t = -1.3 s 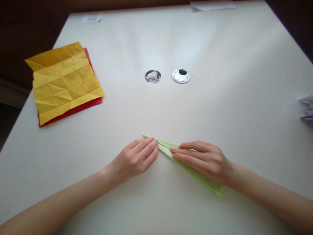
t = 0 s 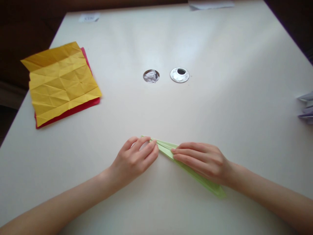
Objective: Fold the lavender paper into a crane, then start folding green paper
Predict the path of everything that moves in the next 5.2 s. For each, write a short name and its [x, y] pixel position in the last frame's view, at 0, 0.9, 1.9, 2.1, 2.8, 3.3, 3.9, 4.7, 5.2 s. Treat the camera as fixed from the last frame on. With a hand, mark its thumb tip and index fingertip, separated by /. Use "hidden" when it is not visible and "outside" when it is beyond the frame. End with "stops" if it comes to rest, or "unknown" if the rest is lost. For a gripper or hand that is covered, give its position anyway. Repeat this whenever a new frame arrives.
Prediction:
light green folded paper: [186, 167] [186, 162] [189, 162] [191, 162] [192, 160] [192, 162] [189, 162] [186, 168] [186, 168]
left hand: [151, 150]/[158, 148] [162, 154]/[169, 152] [166, 154]/[174, 152] [167, 154]/[174, 153] [168, 154]/[173, 152] [168, 154]/[171, 153] [153, 145]/[158, 146] [152, 152]/[160, 148] [153, 150]/[158, 147]
right hand: [185, 159]/[176, 160] [202, 165]/[191, 165] [206, 160]/[193, 160] [197, 150]/[190, 151] [199, 156]/[205, 147] [183, 150]/[191, 148] [183, 149]/[185, 149] [185, 156]/[165, 148] [185, 156]/[165, 149]

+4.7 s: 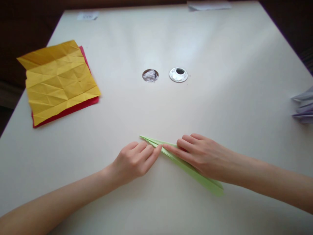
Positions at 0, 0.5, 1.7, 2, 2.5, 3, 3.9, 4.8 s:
light green folded paper: [185, 166] [185, 166] [181, 165] [180, 164] stops
left hand: [152, 151]/[159, 147] [152, 149]/[157, 146] [147, 151]/[152, 146] stops
right hand: [184, 155]/[164, 147] [184, 155]/[164, 147] [178, 155]/[156, 145] [177, 154]/[154, 144] [179, 153]/[153, 143] stops

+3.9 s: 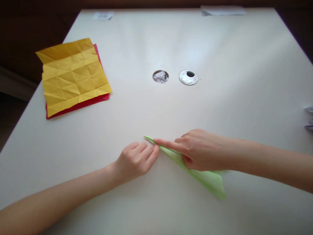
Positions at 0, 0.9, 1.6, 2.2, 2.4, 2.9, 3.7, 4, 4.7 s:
light green folded paper: [185, 166] [185, 164] [193, 163] [195, 162] [196, 162] [197, 160] [195, 161] [192, 158] [188, 145]
left hand: [154, 150]/[158, 147] [153, 149]/[158, 147] [159, 150]/[166, 151] [161, 149]/[174, 152] [161, 149]/[176, 151] [163, 149]/[176, 152] [177, 149]/[177, 151] [175, 150]/[177, 150] [162, 141]/[162, 142]
right hand: [187, 153]/[157, 141] [185, 153]/[158, 143] [202, 162]/[184, 156] [207, 164]/[192, 160] [199, 153]/[181, 152] [219, 159]/[201, 157] [201, 158]/[196, 159] [199, 157]/[194, 156] [196, 143]/[195, 146]

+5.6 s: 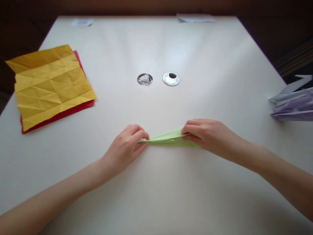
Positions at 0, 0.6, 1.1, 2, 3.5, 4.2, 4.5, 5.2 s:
light green folded paper: [174, 138] [176, 141] [179, 158] [179, 162] [179, 165] [178, 164] [177, 164] [176, 166]
left hand: [146, 142]/[147, 142] [156, 146]/[162, 146] [153, 148]/[160, 151] [154, 149]/[159, 151] [155, 153]/[162, 153] [152, 155]/[159, 150] [149, 153]/[158, 148] [149, 153]/[157, 150]
right hand: [187, 135]/[187, 140] [186, 143]/[185, 146] [178, 148]/[178, 153] [170, 150]/[171, 156] [171, 151]/[172, 153] [170, 149]/[168, 153] [170, 150]/[164, 150] [169, 152]/[162, 148]

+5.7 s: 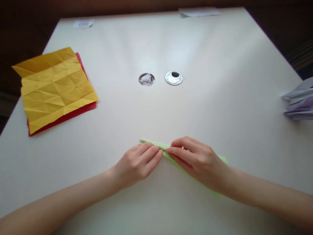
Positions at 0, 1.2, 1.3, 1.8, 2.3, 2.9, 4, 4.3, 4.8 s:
light green folded paper: [182, 166] [192, 145] [191, 145] [190, 150] [190, 149] [191, 151] [192, 148] stops
left hand: [157, 156]/[163, 153] [169, 172]/[172, 153] [167, 170]/[172, 154] [162, 149]/[166, 150] [161, 146]/[163, 147] [162, 146]/[166, 147] [166, 147]/[168, 148] [164, 149]/[166, 152] [168, 147]/[164, 149]
right hand: [176, 154]/[169, 155] [179, 148]/[176, 151] [178, 148]/[175, 151] [177, 148]/[175, 151] [179, 144]/[176, 147] [179, 148]/[177, 148] [179, 148]/[177, 150] [179, 146]/[180, 151] [177, 144]/[180, 150]

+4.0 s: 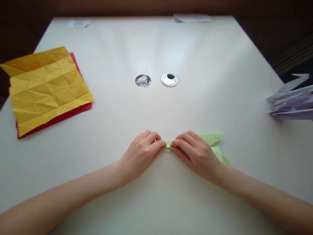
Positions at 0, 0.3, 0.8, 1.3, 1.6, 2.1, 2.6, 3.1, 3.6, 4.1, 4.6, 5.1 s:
left hand: [162, 147]/[165, 148] [160, 149]/[163, 151] [164, 147]/[161, 149] [161, 148]/[157, 149] [162, 148]/[157, 150] [156, 149]/[158, 152] [158, 151]/[161, 152] [159, 146]/[158, 150] [156, 151]/[169, 152] [148, 151]/[160, 149] [149, 150]/[157, 146] [159, 148]/[160, 150]
right hand: [175, 147]/[174, 150] [175, 145]/[176, 151] [174, 143]/[176, 149] [173, 144]/[176, 149] [174, 144]/[177, 149] [174, 145]/[176, 150] [174, 146]/[176, 150] [177, 143]/[177, 148] [173, 142]/[177, 146] [180, 142]/[183, 142] [182, 141]/[186, 141] [183, 140]/[187, 141]

